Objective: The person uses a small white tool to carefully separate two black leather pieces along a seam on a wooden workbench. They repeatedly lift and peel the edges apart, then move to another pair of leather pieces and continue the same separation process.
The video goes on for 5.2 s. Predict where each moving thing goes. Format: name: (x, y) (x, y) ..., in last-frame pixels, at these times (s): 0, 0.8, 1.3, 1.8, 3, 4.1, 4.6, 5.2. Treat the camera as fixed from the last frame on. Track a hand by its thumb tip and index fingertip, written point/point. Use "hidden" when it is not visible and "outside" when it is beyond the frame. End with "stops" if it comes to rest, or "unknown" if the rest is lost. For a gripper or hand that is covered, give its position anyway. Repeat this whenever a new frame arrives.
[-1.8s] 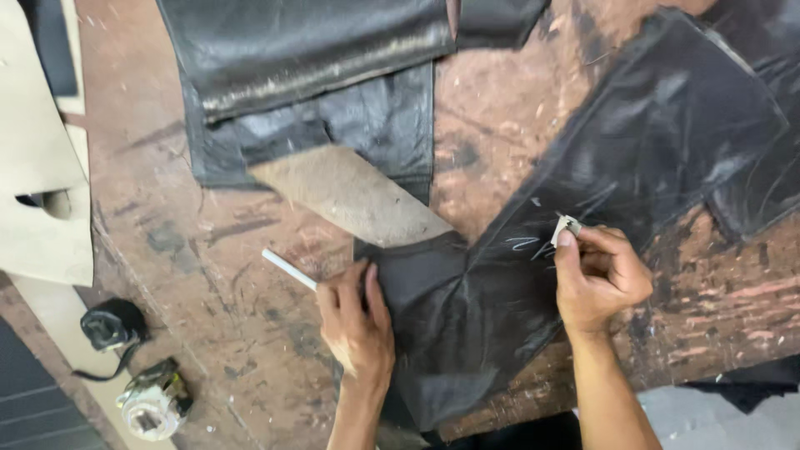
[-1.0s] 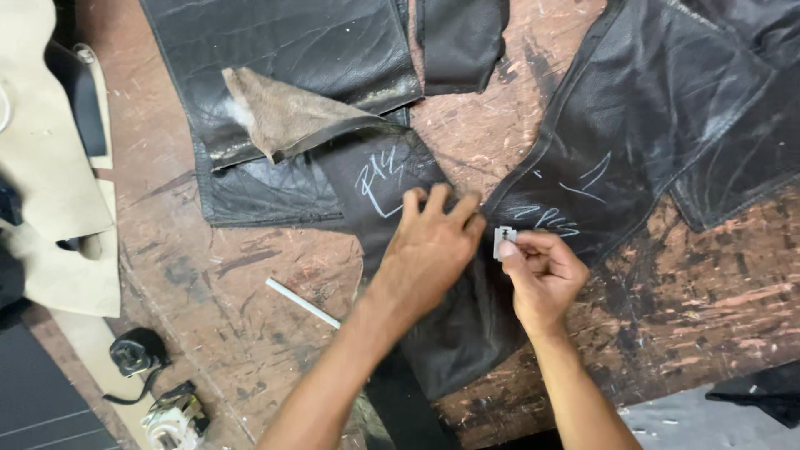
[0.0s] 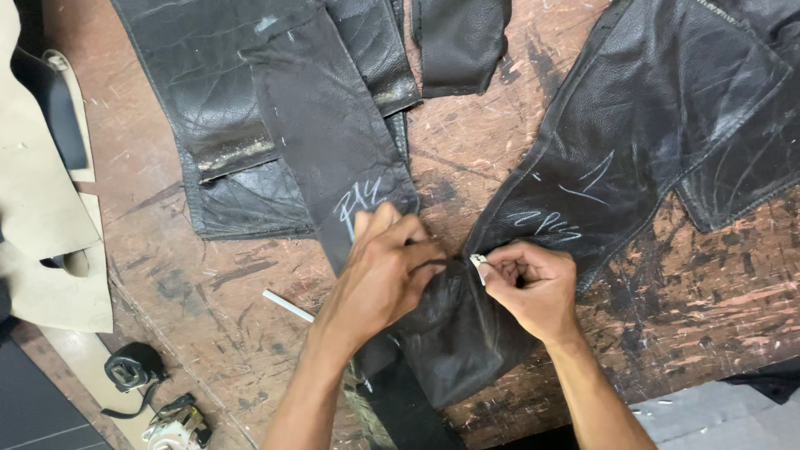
small white razor blade: (479, 265) (476, 275) (475, 275) (466, 285) (484, 279) (447, 302) (434, 304) (456, 304)
curved dark leather piece marked L: (354, 190) (344, 199) (350, 203) (343, 207) (332, 220) (323, 227) stops
left hand: (441, 274)/(448, 255) (414, 292)/(426, 270) (432, 285)/(443, 267) (411, 289)/(422, 280) (421, 326)/(432, 288) (382, 319)/(385, 307) (379, 323)/(383, 307) (384, 341)/(392, 303)
right hand: (479, 268)/(482, 260) (480, 281)/(481, 274) (480, 275)/(486, 267) (466, 288)/(469, 283) (487, 285)/(491, 274) (450, 306)/(452, 297) (437, 313)/(438, 304) (457, 311)/(460, 299)

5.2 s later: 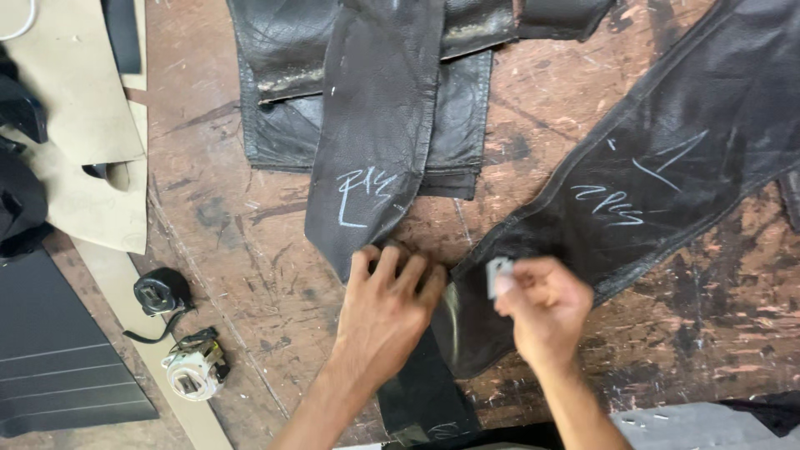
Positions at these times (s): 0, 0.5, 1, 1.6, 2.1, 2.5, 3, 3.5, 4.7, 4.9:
small white razor blade: (499, 275) (457, 281) (448, 285) (462, 287) (435, 292) (427, 298) (429, 307) (450, 293) (423, 309) (416, 308)
curved dark leather piece marked L: (372, 175) (367, 179) (360, 181) (357, 185) (353, 190) (343, 192) (334, 190) (332, 197) (327, 201) (326, 202)
left hand: (423, 301)/(437, 263) (420, 295)/(421, 277) (400, 297)/(412, 276) (398, 307)/(410, 276) (390, 309)/(398, 287) (372, 306)/(381, 286) (367, 305)/(370, 287) (378, 308)/(390, 284) (365, 313)/(369, 304) (359, 319)/(367, 305)
right hand: (499, 282)/(504, 270) (457, 286)/(462, 278) (450, 290)/(454, 281) (463, 293)/(467, 285) (437, 298)/(441, 290) (432, 304)/(436, 296) (432, 307)/(435, 300) (455, 299)/(460, 289) (425, 311)/(429, 304) (420, 311)/(424, 304)

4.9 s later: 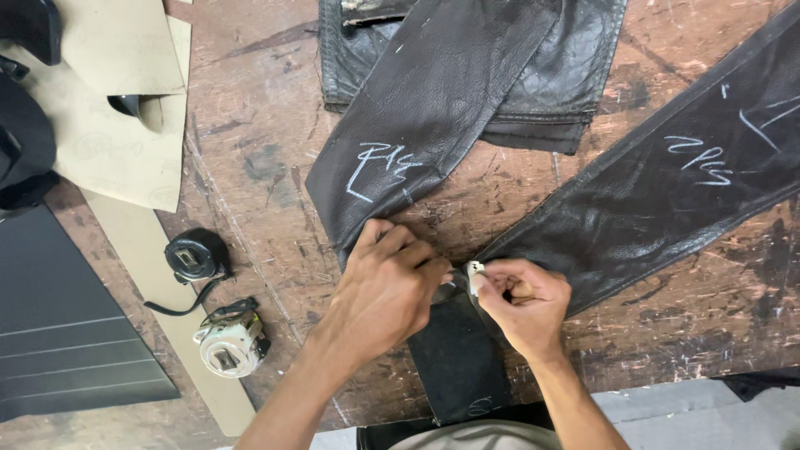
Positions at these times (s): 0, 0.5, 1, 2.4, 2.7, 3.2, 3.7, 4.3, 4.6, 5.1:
small white razor blade: (475, 275) (465, 278) (469, 283) (449, 287) (451, 290) (439, 291) (437, 293) (430, 301) stops
curved dark leather piece marked L: (394, 153) (376, 156) (368, 156) (367, 159) (365, 161) (364, 156) (364, 159) (360, 159) (359, 162) (355, 179)
left hand: (430, 284)/(437, 269) (409, 284)/(414, 269) (390, 289)/(397, 275) (407, 307)/(418, 285) (393, 307)/(406, 287) (399, 303)/(414, 282) (389, 311)/(408, 287) (385, 307)/(396, 290) (379, 306)/(392, 288) (392, 306)/(390, 291)
right hand: (479, 278)/(485, 271) (471, 283)/(475, 275) (473, 288)/(477, 280) (451, 292)/(456, 285) (455, 294)/(459, 287) (442, 295)/(448, 290) (437, 298)/(443, 290) (428, 302)/(435, 296) stops

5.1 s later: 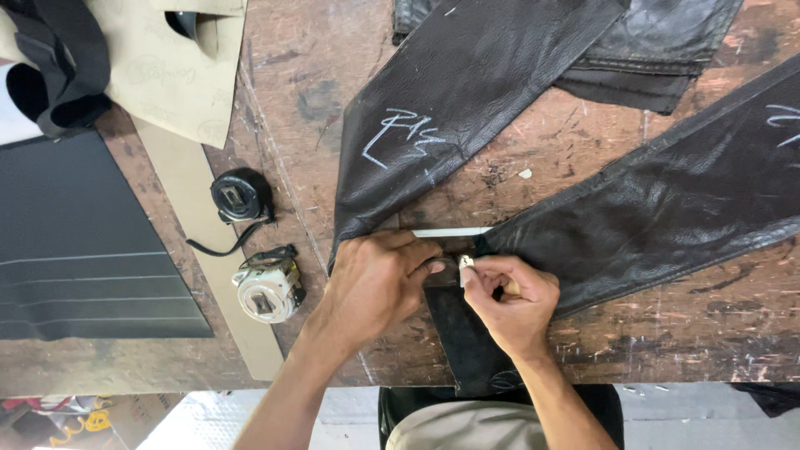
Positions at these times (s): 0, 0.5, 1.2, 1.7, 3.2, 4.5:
curved dark leather piece marked L: (410, 127) (407, 137) (398, 149) (395, 153) (387, 173) (366, 185)
left hand: (436, 267)/(434, 252) (432, 270)/(431, 254) (425, 272)/(421, 257) (424, 274)/(421, 258) (413, 272)/(408, 256) (323, 242)/(323, 226)

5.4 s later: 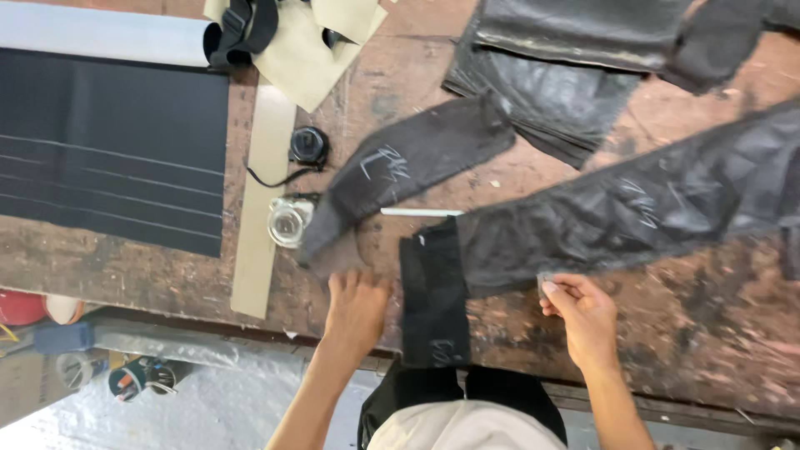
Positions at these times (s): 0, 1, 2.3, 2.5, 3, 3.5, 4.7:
small white razor blade: (545, 285) (675, 331) stops
left hand: (383, 305)/(390, 277) (425, 284)/(393, 280) (413, 295)/(390, 275) (411, 291)/(388, 272) (413, 292)/(390, 273) stops
right hand: (552, 289)/(551, 281) (675, 324)/(679, 315) stops

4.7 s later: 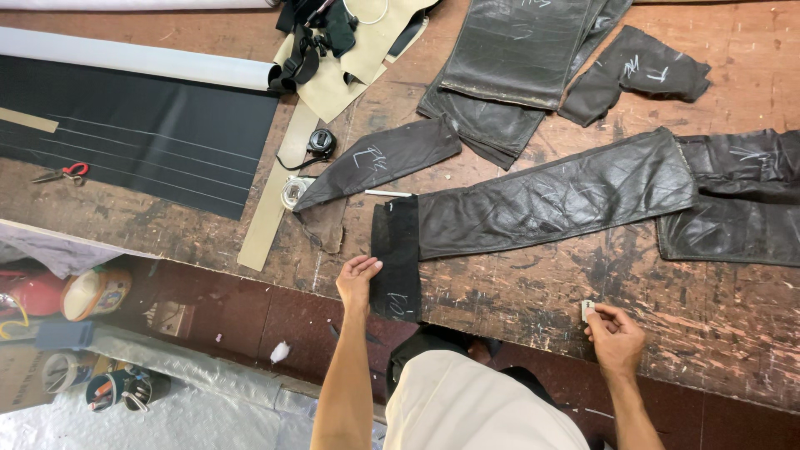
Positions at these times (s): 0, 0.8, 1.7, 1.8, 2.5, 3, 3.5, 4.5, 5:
small white razor blade: (588, 310) (587, 311) (587, 310) (588, 311) (507, 258) (426, 194) (424, 202) (423, 204) (431, 194)
black rectangular strip: (396, 257) (396, 257) (396, 257) (396, 257) (405, 263) (406, 265) (409, 264) (407, 262) (413, 268)
left hand: (383, 256)/(368, 245) (383, 256)/(368, 246) (383, 255)/(367, 243) (385, 255)/(371, 243) (418, 205)/(407, 190) (424, 206)/(422, 209) (424, 214)/(423, 215) (420, 211)/(421, 208) (429, 214)/(422, 214)
right hand: (586, 304)/(591, 295) (586, 305)/(591, 295) (584, 303)/(589, 293) (586, 302)/(590, 294) (504, 252)/(509, 246) (423, 185)/(425, 182) (420, 191)/(422, 189) (418, 193)/(421, 190) (426, 184)/(429, 181)

